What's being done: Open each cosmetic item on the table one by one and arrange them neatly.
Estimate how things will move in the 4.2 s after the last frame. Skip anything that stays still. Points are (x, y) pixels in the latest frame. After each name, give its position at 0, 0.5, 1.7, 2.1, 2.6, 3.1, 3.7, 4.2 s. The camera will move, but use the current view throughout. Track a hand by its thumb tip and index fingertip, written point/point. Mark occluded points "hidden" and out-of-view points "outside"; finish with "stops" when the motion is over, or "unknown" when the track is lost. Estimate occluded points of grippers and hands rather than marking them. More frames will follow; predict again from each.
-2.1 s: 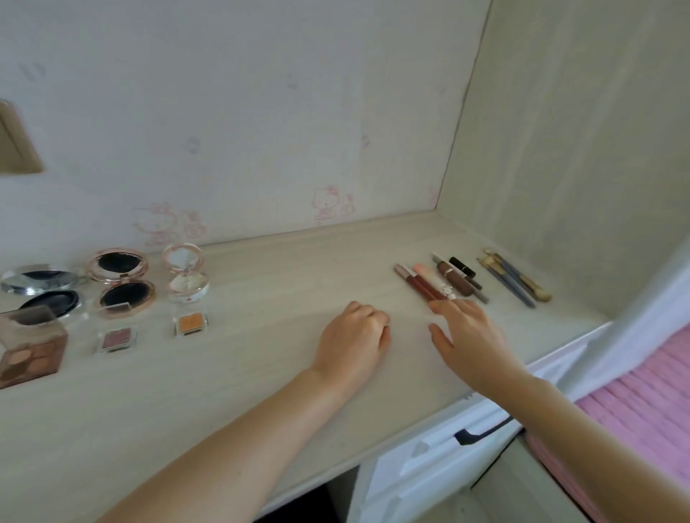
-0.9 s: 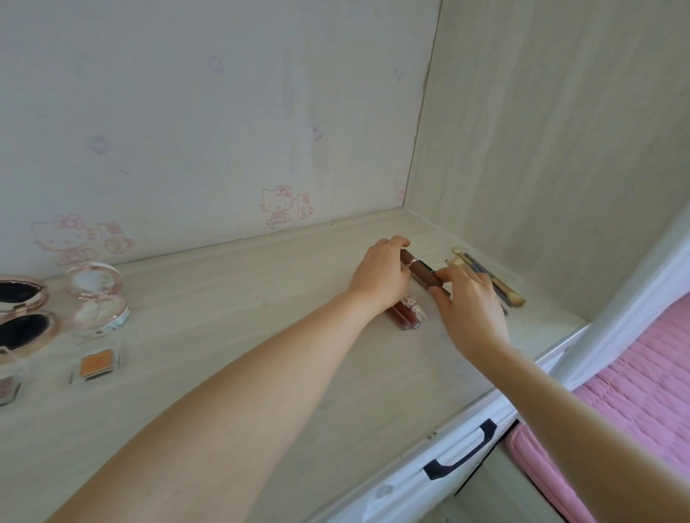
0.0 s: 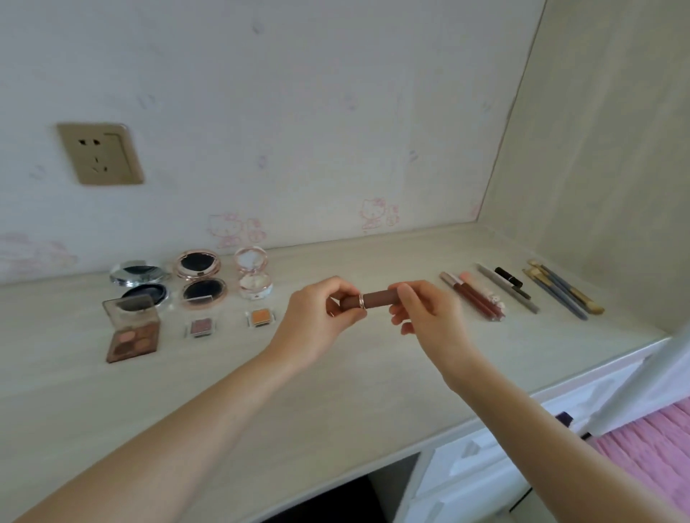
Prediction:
brown and rose-gold lipstick: (351, 302) (244, 345) (170, 375) (183, 368) (181, 354) (196, 352) (287, 264) (292, 261)
brown lipstick cap: (382, 298) (271, 321) (197, 352) (220, 335) (229, 343) (226, 351) (313, 282) (309, 269)
left hand: (364, 313)/(362, 302) (261, 344)/(269, 339) (207, 365)/(182, 381) (211, 371)/(189, 370) (200, 358)/(174, 359) (202, 351)/(206, 340) (291, 267)/(287, 266) (294, 262)/(292, 258)
right hand: (403, 288)/(389, 292) (271, 319)/(273, 322) (207, 354)/(198, 366) (228, 336)/(222, 339) (230, 341)/(230, 342) (228, 358)/(227, 344) (315, 285)/(314, 278) (309, 275)/(309, 267)

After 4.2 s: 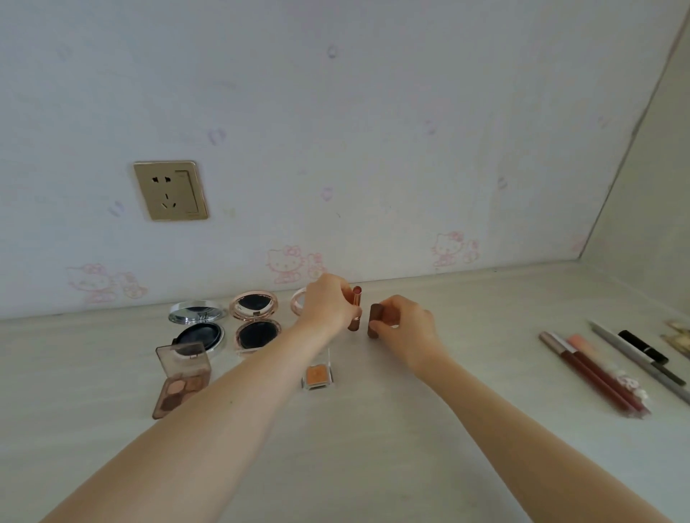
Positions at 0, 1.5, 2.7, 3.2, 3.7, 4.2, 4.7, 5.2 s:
brown lipstick cap: (375, 320) (362, 308) stops
small black lipstick: hidden hidden (653, 344) (643, 344) (639, 342) (654, 305) (566, 321) (423, 380)
black lipstick cap: hidden hidden (670, 357) (658, 356) (657, 355) (679, 322) (584, 347) (449, 357)
left hand: (358, 309)/(355, 304) (331, 300)/(334, 285) (589, 355)/(585, 341) (635, 330)/(623, 322) (628, 332)/(622, 321) (648, 299)/(633, 292) (577, 327)/(563, 321) (441, 362)/(441, 352)
right hand: (374, 325)/(375, 317) (389, 331)/(391, 313) (677, 384)/(669, 362) (673, 349)/(672, 348) (668, 352)/(676, 366) (684, 324)/(678, 323) (583, 354)/(581, 357) (459, 365)/(450, 325)

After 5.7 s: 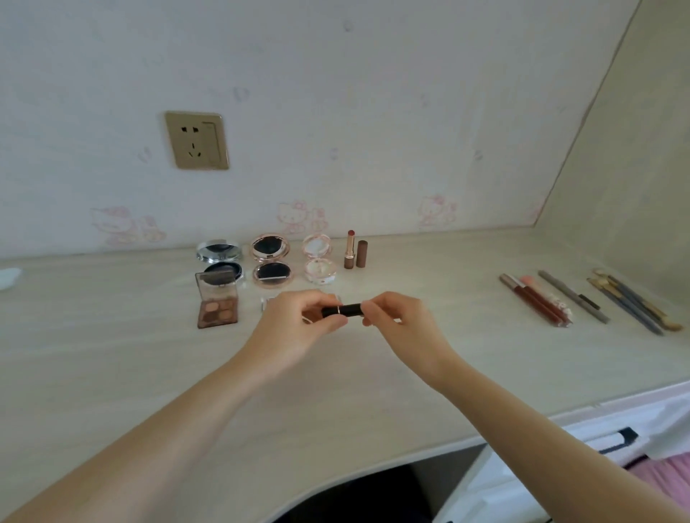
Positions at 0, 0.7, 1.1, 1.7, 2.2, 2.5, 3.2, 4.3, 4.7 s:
small black lipstick: (330, 312) (297, 340) (295, 339) (293, 338) (284, 334) (286, 333) (358, 285) (353, 267) (353, 265)
black lipstick cap: (351, 310) (313, 337) (312, 340) (313, 332) (328, 327) (332, 323) (386, 292) (368, 270) (365, 266)
left hand: (345, 319)/(347, 308) (303, 345)/(296, 339) (295, 346)/(295, 349) (303, 352)/(296, 333) (293, 340)/(284, 333) (295, 334)/(296, 332) (360, 290)/(360, 287) (355, 269)/(352, 263) (354, 260)/(349, 255)
right hand: (365, 302)/(361, 318) (312, 340)/(304, 335) (310, 344)/(304, 337) (316, 338)/(311, 323) (327, 332)/(329, 324) (331, 325)/(331, 316) (387, 294)/(379, 288) (371, 276)/(368, 267) (368, 271)/(366, 262)

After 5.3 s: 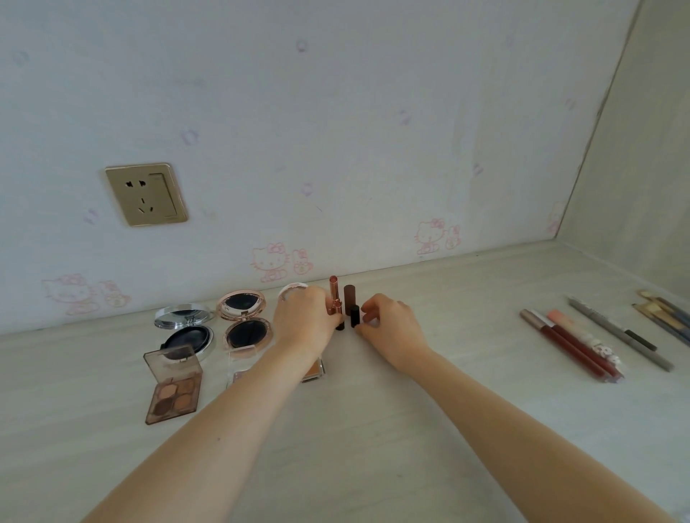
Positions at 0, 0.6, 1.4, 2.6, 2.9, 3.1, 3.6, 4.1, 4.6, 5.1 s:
peach-pink lip gloss tube: (566, 324) (566, 324) (566, 324) (582, 311) (558, 290) (532, 288) (417, 337) (291, 423) (258, 452) (256, 447)
white bunny-shaped applicator cap: (605, 354) (605, 354) (605, 354) (617, 336) (624, 312) (603, 305) (480, 337) (330, 384) (260, 396) (263, 400)
left hand: (336, 309)/(333, 309) (379, 332)/(383, 315) (529, 340)/(528, 332) (591, 319)/(572, 288) (555, 285)/(537, 264) (526, 287)/(520, 280) (413, 357)/(395, 337) (303, 450)/(275, 430) (276, 460)/(250, 450) (270, 455)/(250, 450)
right hand: (362, 321)/(364, 309) (432, 355)/(428, 333) (616, 354)/(605, 338) (619, 330)/(622, 337) (620, 308)/(613, 307) (596, 302)/(589, 299) (470, 340)/(466, 326) (306, 398)/(314, 374) (239, 434)/(252, 401) (239, 436)/(258, 407)

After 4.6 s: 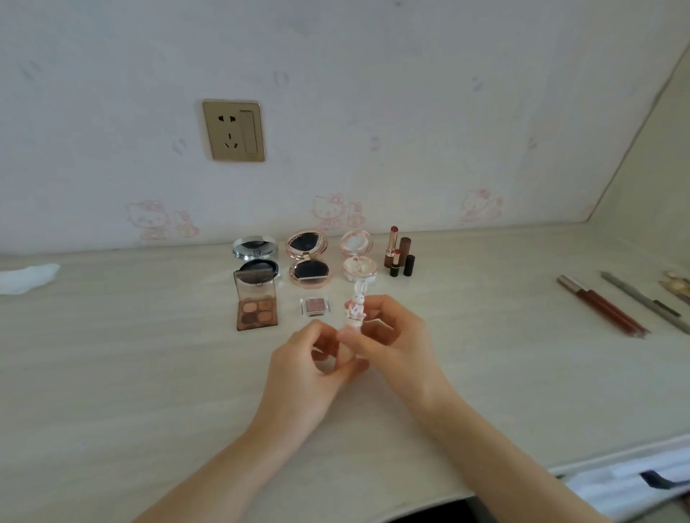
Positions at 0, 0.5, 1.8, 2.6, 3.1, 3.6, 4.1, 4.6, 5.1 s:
peach-pink lip gloss tube: (346, 354) (344, 350) (347, 344) (348, 345) (349, 347) (350, 348) (348, 347) (349, 345) (363, 359)
white bunny-shaped applicator cap: (357, 305) (361, 307) (370, 309) (377, 311) (378, 309) (380, 310) (375, 306) (379, 308) (386, 307)
left hand: (369, 356)/(344, 348) (365, 351)/(345, 348) (359, 350)/(358, 339) (359, 352)/(359, 344) (358, 353)/(359, 344) (363, 356)/(359, 347) (361, 354)/(359, 344) (365, 351)/(359, 339) (380, 385)/(366, 351)
right hand: (338, 334)/(347, 310) (340, 334)/(350, 316) (361, 328)/(358, 306) (364, 324)/(367, 300) (363, 321)/(372, 299) (357, 321)/(373, 299) (367, 322)/(365, 302) (368, 318)/(374, 294) (382, 318)/(370, 302)

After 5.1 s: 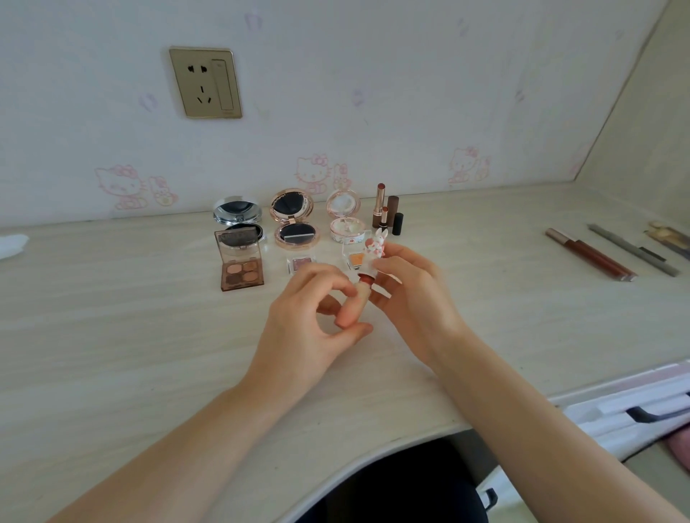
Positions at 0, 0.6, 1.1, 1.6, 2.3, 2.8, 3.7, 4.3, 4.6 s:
peach-pink lip gloss tube: (353, 306) (378, 317) (417, 288) (415, 264) hidden hidden (407, 278) stops
white bunny-shaped applicator cap: (374, 249) (372, 262) (410, 250) (407, 232) (392, 250) stops
left hand: (371, 331)/(355, 296) (383, 332)/(394, 315) (429, 319)/(435, 316) (434, 295)/(437, 294) (425, 294)/(431, 288) (421, 291)/(428, 284) (493, 273)/(498, 258) (557, 232)/(547, 222) (553, 227)/(539, 219)
right hand: (370, 265)/(358, 251) (374, 262)/(367, 254) (410, 254)/(405, 246) (404, 234)/(405, 228) (390, 245)/(392, 239) (386, 241)/(388, 239) (539, 263)/(525, 252) (620, 273)/(612, 263) (612, 271)/(605, 258)

